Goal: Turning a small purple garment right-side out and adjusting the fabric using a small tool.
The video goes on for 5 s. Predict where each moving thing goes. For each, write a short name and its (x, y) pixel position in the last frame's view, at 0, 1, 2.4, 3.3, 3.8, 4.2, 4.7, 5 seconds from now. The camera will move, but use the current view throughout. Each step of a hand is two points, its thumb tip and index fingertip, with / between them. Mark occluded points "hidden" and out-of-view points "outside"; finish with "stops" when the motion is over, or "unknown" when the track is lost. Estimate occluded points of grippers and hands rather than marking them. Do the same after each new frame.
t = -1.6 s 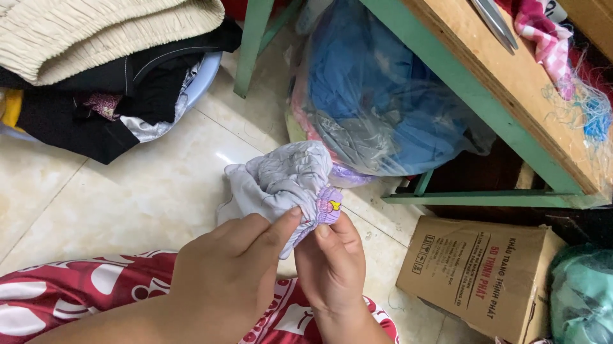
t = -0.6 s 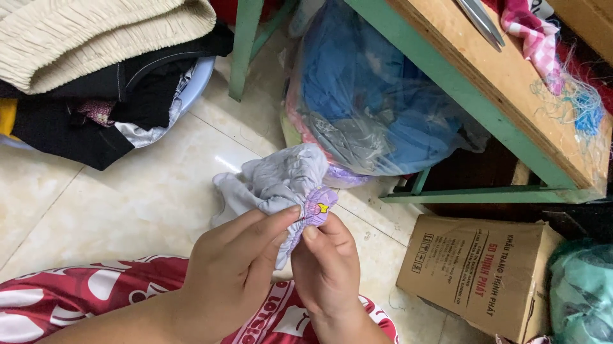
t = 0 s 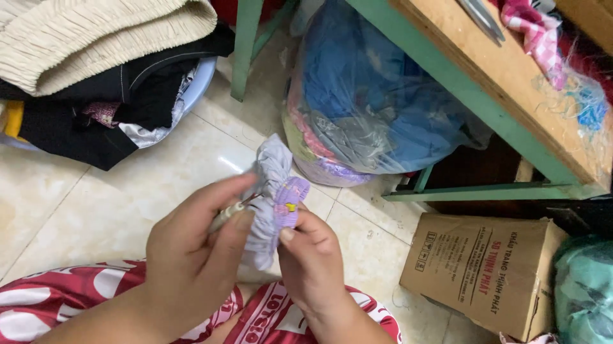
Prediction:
small purple garment: (273, 201) (275, 182) (270, 188) (266, 207) (277, 211) (267, 236) (277, 209) (279, 209)
white seam ripper: (228, 214) (267, 249) (241, 241) (242, 197) (244, 200) (250, 207) hidden hidden
left hand: (243, 223)/(245, 182) (271, 235)/(281, 215) (267, 252)/(271, 258) (251, 215)/(268, 216) (253, 216)/(266, 224) (262, 224)/(263, 237) (261, 273)/(277, 230) (263, 269)/(281, 223)
right hand: (285, 236)/(276, 224) (302, 229)/(293, 222) (313, 212)/(303, 206) (278, 233)/(281, 222) (295, 234)/(308, 232) (284, 253)/(287, 247) (308, 237)/(306, 232) (312, 241)/(311, 235)

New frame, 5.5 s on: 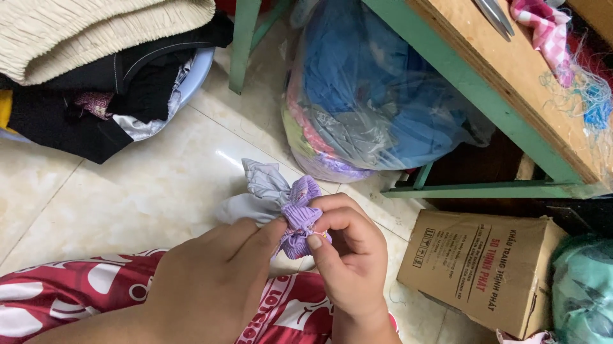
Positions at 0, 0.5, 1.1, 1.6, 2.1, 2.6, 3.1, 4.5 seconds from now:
white seam ripper: hidden hidden (267, 239) (255, 228) (253, 220) (252, 227) (251, 213) hidden
left hand: (266, 266)/(281, 223) (270, 260)/(284, 221) (274, 252)/(276, 210) (276, 235)/(287, 231) (275, 227)/(287, 221) (278, 234)/(279, 238) (272, 227)/(280, 229) (276, 274)/(287, 221)
right hand: (310, 242)/(311, 236) (311, 239)/(311, 232) (304, 238)/(305, 232) (303, 234)/(304, 234) (348, 232)/(350, 235) (283, 241)/(291, 235) (289, 248)/(294, 245) (316, 223)/(313, 214)

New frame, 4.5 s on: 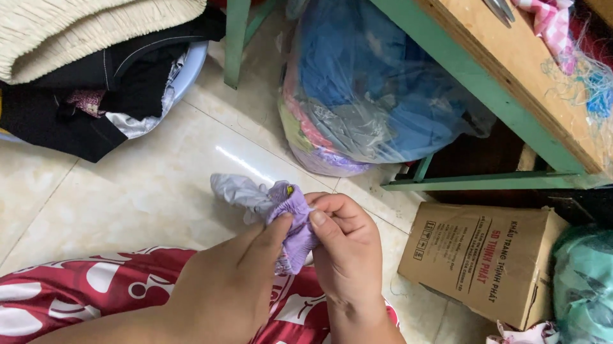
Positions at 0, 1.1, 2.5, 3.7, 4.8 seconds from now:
small purple garment: (283, 208) (270, 198) (278, 198) (289, 195) (280, 186)
white seam ripper: hidden hidden (228, 189) (266, 226) (269, 238)
left hand: (274, 270)/(285, 218) (269, 261)/(283, 218) (252, 197)/(264, 186) (262, 225)/(278, 214) (286, 229)/(287, 203)
right hand: (315, 219)/(312, 211) (297, 238)/(301, 228) (320, 211)/(322, 214) (323, 196)/(321, 199) (311, 197)/(302, 201)

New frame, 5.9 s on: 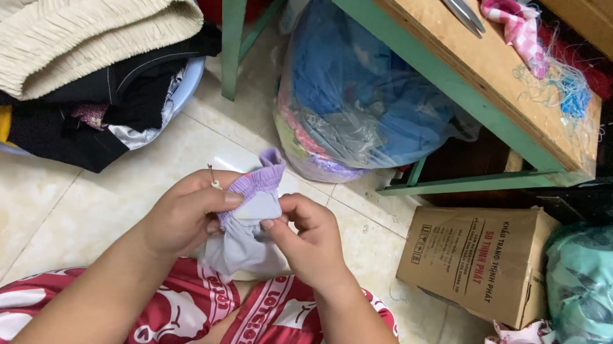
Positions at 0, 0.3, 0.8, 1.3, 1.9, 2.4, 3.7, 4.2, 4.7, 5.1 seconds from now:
small purple garment: (251, 218) (245, 201) (244, 203) (246, 183) (259, 217) (261, 196) (259, 223) (272, 188) (268, 220) (236, 208)
white seam ripper: (215, 182) (199, 171) (193, 160) (198, 163) (217, 205) (222, 215) (217, 162) (231, 194) (219, 185) (209, 179)
left hand: (232, 199)/(251, 211) (215, 188)/(238, 195) (209, 175)/(228, 181) (212, 180)/(247, 169) (230, 223)/(259, 227) (242, 227)/(266, 228) (226, 172)/(236, 180) (258, 224)/(271, 176) (247, 200)/(252, 205) (234, 196)/(238, 202)
right hand: (269, 226)/(266, 214) (305, 211)/(301, 210) (280, 230)/(279, 227) (304, 213)/(306, 212) (293, 228)/(305, 206) (308, 219)/(303, 211) (308, 192)/(297, 184) (309, 204)/(295, 185) (313, 193)/(295, 182) (332, 184)/(330, 191)

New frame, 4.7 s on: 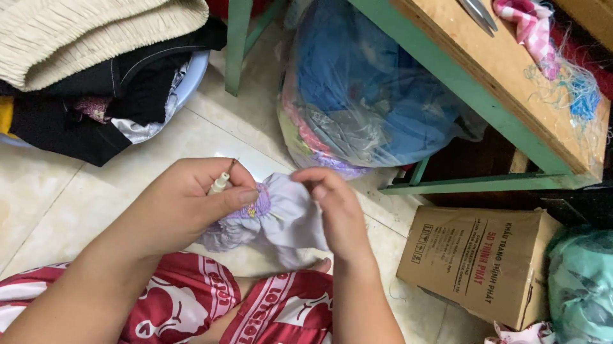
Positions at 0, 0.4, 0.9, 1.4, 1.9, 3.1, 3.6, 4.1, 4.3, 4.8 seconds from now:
small purple garment: (270, 218) (238, 205) (265, 211) (234, 202) (259, 208) (280, 218) (268, 208) (276, 209) (292, 198) (291, 196)
white seam ripper: (221, 182) (211, 176) (225, 173) (214, 165) (214, 167) (234, 187) (222, 175) (223, 203) (252, 230) (124, 135)
left hand: (249, 198)/(254, 202) (236, 193)/(240, 199) (254, 188)/(255, 189) (241, 178)/(244, 182) (240, 184)/(248, 183) (255, 207)/(254, 206) (251, 188)/(244, 188) (257, 193)/(254, 168) (267, 228)/(271, 198) (150, 118)/(151, 118)
right hand: (316, 191)/(298, 179) (335, 181)/(333, 189) (315, 192)/(315, 194) (582, 67)/(594, 84) outside (327, 184)/(308, 189) (294, 221)/(279, 193) (302, 208)/(289, 186) (315, 204)/(299, 184) (333, 206)/(315, 183)

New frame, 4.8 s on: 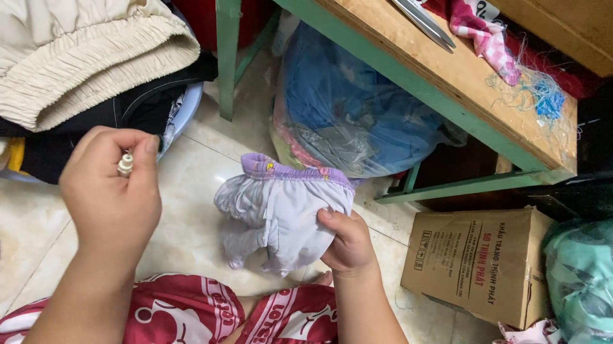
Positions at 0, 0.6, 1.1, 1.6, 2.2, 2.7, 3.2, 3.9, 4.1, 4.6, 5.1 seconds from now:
small purple garment: (284, 210) (277, 232) (274, 229) (287, 224) (270, 228) (267, 230) (269, 222) (269, 217) (267, 218) (263, 211) (257, 224)
white seam ripper: (125, 164) (217, 205) (180, 166) (259, 252) (500, 92) (574, 48) (552, 22) (507, 45) (517, 19) (527, 3) (203, 195)
left hand: (149, 147)/(150, 148) (250, 208)/(252, 210) (186, 162)/(186, 157) (264, 235)/(271, 224) (501, 102)/(489, 89) (554, 60)/(542, 57) (536, 33)/(537, 27) (427, 49)/(435, 46) (479, 36)/(492, 32) (471, 43)/(492, 40) (226, 214)/(242, 207)
right hand: (325, 218)/(307, 196) (310, 240)/(293, 221) (322, 232)/(309, 218) (305, 223)/(293, 222) (285, 204)/(268, 199) (281, 197)/(260, 193) (285, 198)/(266, 186) (289, 200)/(271, 190) (289, 200)/(271, 191) (289, 198)/(272, 189) (291, 213)/(264, 201)

